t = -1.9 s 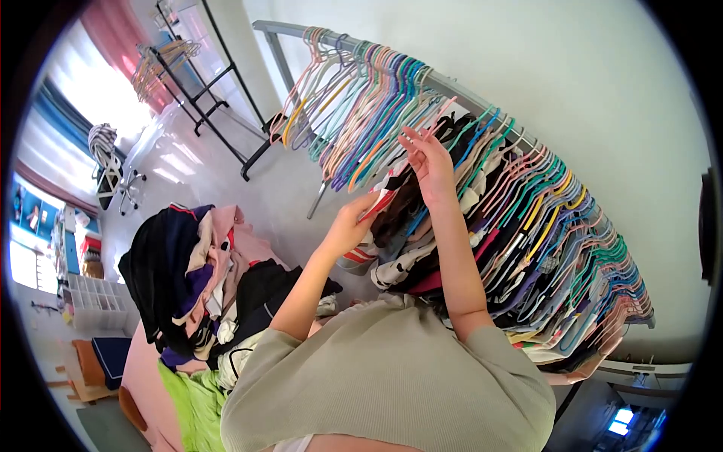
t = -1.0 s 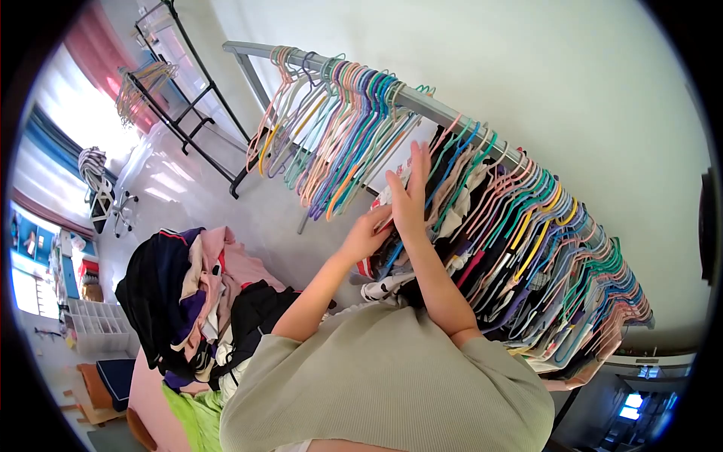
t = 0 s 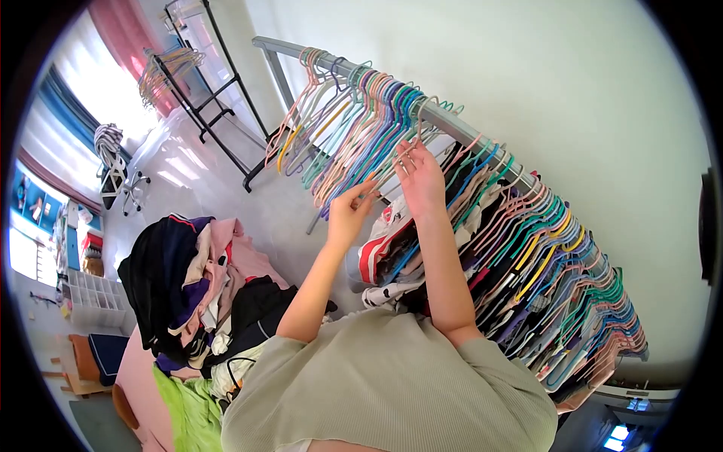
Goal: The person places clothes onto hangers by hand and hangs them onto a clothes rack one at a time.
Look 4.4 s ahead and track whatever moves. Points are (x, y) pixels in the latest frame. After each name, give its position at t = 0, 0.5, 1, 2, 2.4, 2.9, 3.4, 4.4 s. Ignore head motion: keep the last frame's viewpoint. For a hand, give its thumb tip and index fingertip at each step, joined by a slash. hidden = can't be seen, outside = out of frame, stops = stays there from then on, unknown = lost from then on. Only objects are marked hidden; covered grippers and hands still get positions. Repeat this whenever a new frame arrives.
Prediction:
beige hanger: (395, 162) (324, 224) (327, 323) outside outside outside outside outside
left hand: (371, 200)/(372, 183) (295, 263)/(299, 249) (319, 327)/(305, 306) outside outside outside outside outside
right hand: (415, 150)/(411, 140) (345, 206)/(339, 192) (323, 317)/(316, 291) outside outside outside outside outside

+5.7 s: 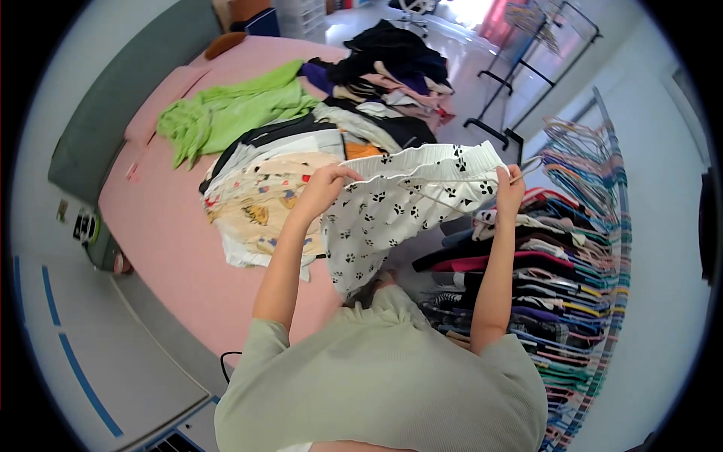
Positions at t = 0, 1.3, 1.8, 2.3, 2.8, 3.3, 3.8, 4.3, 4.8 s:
beige hanger: (474, 190) (566, 129) (523, 135) (530, 123) (552, 128) (551, 129) (539, 122) (538, 113) (541, 104)
white paw-print shorts: (390, 209) (452, 168) (451, 159) (472, 162) (494, 158) (500, 167) (499, 168) (497, 158) (503, 143)
left hand: (338, 186)/(357, 179) (488, 115)/(504, 124) (472, 95)/(485, 93) (475, 92)/(487, 88) (516, 86)/(526, 88) (518, 105)/(514, 100) (492, 119)/(494, 114) (499, 98)/(497, 99) (497, 101)/(502, 97)
right hand: (499, 167)/(500, 176) (593, 136)/(582, 149) (531, 132)/(528, 146) (554, 130)/(553, 146) (568, 138)/(564, 152) (548, 111)/(545, 114) (551, 114)/(546, 111) (545, 104)/(539, 100) (550, 97)/(547, 91)

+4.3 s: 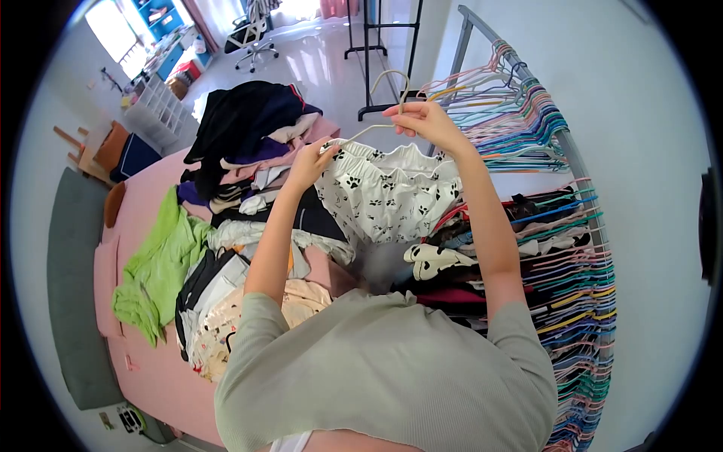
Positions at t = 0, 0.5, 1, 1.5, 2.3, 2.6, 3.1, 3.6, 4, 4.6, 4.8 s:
beige hanger: (395, 130) (389, 112) (359, 133) (376, 165) (451, 173) (482, 162) (531, 160) (544, 158) (544, 188) (551, 183) (564, 169)
white paw-print shorts: (390, 190) (388, 165) (366, 194) (351, 225) (388, 222) (407, 214) (451, 198) (474, 198) (491, 204) (494, 201) (496, 196)
left hand: (337, 147)/(337, 145) (340, 146)/(345, 132) (339, 182)/(343, 161) (324, 216)/(337, 203) (375, 208)/(397, 195) (415, 194)/(433, 185) (462, 175)/(490, 169) (485, 180)/(507, 174) (493, 206)/(520, 196) (497, 215)/(516, 200) (500, 197)/(517, 185)
right hand: (395, 120)/(385, 117) (399, 96)/(392, 86) (372, 109)/(374, 99) (382, 152)/(384, 138) (463, 158)/(455, 142) (492, 155)/(490, 144) (549, 148)/(549, 145) (537, 155)/(550, 160) (540, 181)/(558, 187) (533, 174)/(556, 179) (521, 160)/(556, 158)

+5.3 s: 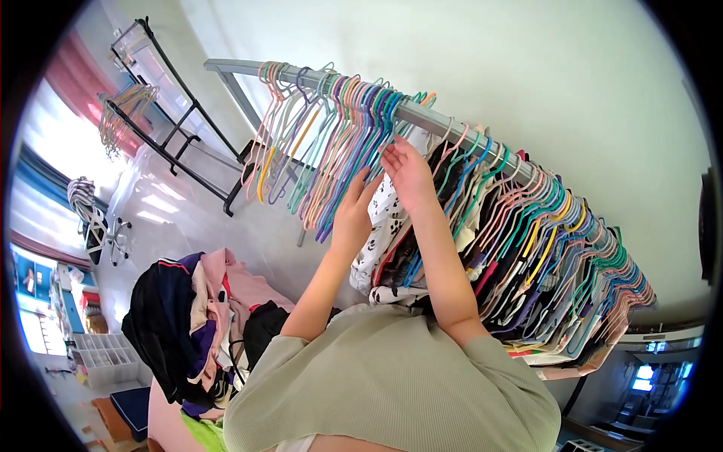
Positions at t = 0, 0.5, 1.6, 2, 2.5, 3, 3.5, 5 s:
mint green hanger: (384, 158) (378, 171) (372, 228) (347, 323) (366, 447) outside outside outside
left hand: (358, 203)/(377, 178) (353, 218)/(363, 191) (367, 288)/(361, 269) (345, 357)/(341, 343) outside outside outside outside
right hand: (400, 144)/(394, 138) (395, 153)/(392, 135) (374, 202)/(356, 184) (336, 327)/(312, 305) outside outside outside outside

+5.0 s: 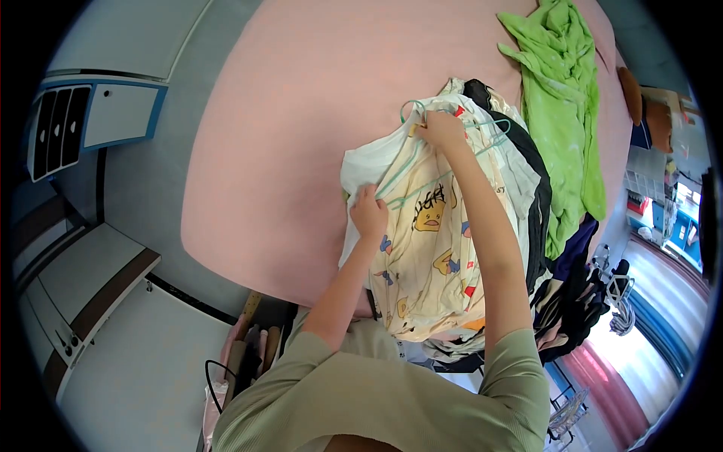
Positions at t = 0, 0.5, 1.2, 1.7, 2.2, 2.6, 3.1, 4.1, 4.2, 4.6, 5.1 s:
mint green hanger: (441, 158) (477, 204) (514, 348) outside outside outside outside outside outside outside outside
cream cartoon-print shirt: (427, 232) (436, 255) (426, 311) (442, 375) (454, 387) (463, 401) (449, 401) (463, 399) (466, 399) (457, 407) (442, 419)
left hand: (379, 199)/(375, 189) (398, 242)/(399, 225) (417, 392)/(374, 395) outside outside outside outside outside outside outside outside
right hand: (421, 129)/(427, 123) (489, 179)/(496, 174) (563, 348)/(566, 348) outside outside outside outside outside outside outside outside

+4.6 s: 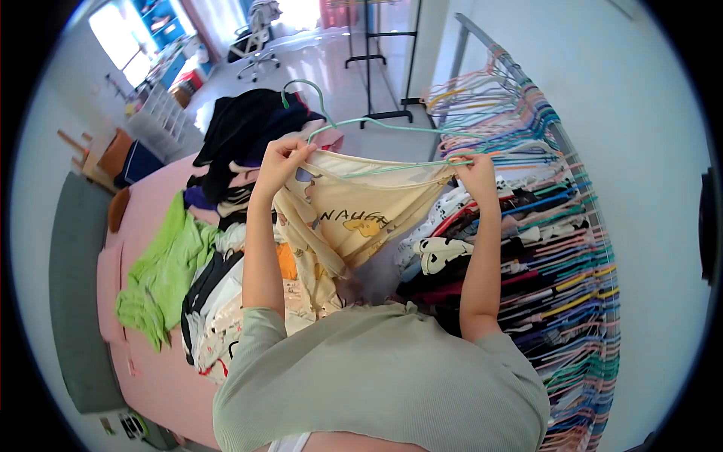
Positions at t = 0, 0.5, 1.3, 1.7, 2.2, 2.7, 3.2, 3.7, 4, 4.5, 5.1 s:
mint green hanger: (367, 141) (414, 138) (401, 144) (387, 149) (395, 128) (408, 141) (394, 150) (372, 140) (373, 147) (384, 111) (386, 108)
cream cartoon-print shirt: (356, 217) (396, 201) (386, 207) (378, 210) (379, 200) (374, 202) (371, 211) (359, 208) (356, 208) (358, 185) (365, 184)
left hand: (314, 148)/(304, 162) (365, 137)/(355, 148) (364, 146)/(359, 149) (353, 154)/(347, 157) (338, 171)/(304, 141) (298, 143)/(305, 131) (321, 150)/(316, 152) (285, 139)/(294, 149) (288, 132)/(292, 145) (324, 153)/(331, 138) (365, 173)/(369, 146)
right hand: (454, 165)/(448, 159) (511, 168)/(503, 162) (439, 150)/(438, 134) (426, 144)/(424, 136) (445, 127)/(453, 128) (465, 142)/(466, 134) (440, 144)/(439, 136) (450, 150)/(446, 144) (437, 166)/(431, 161) (426, 142)/(414, 141) (369, 129)/(374, 122)

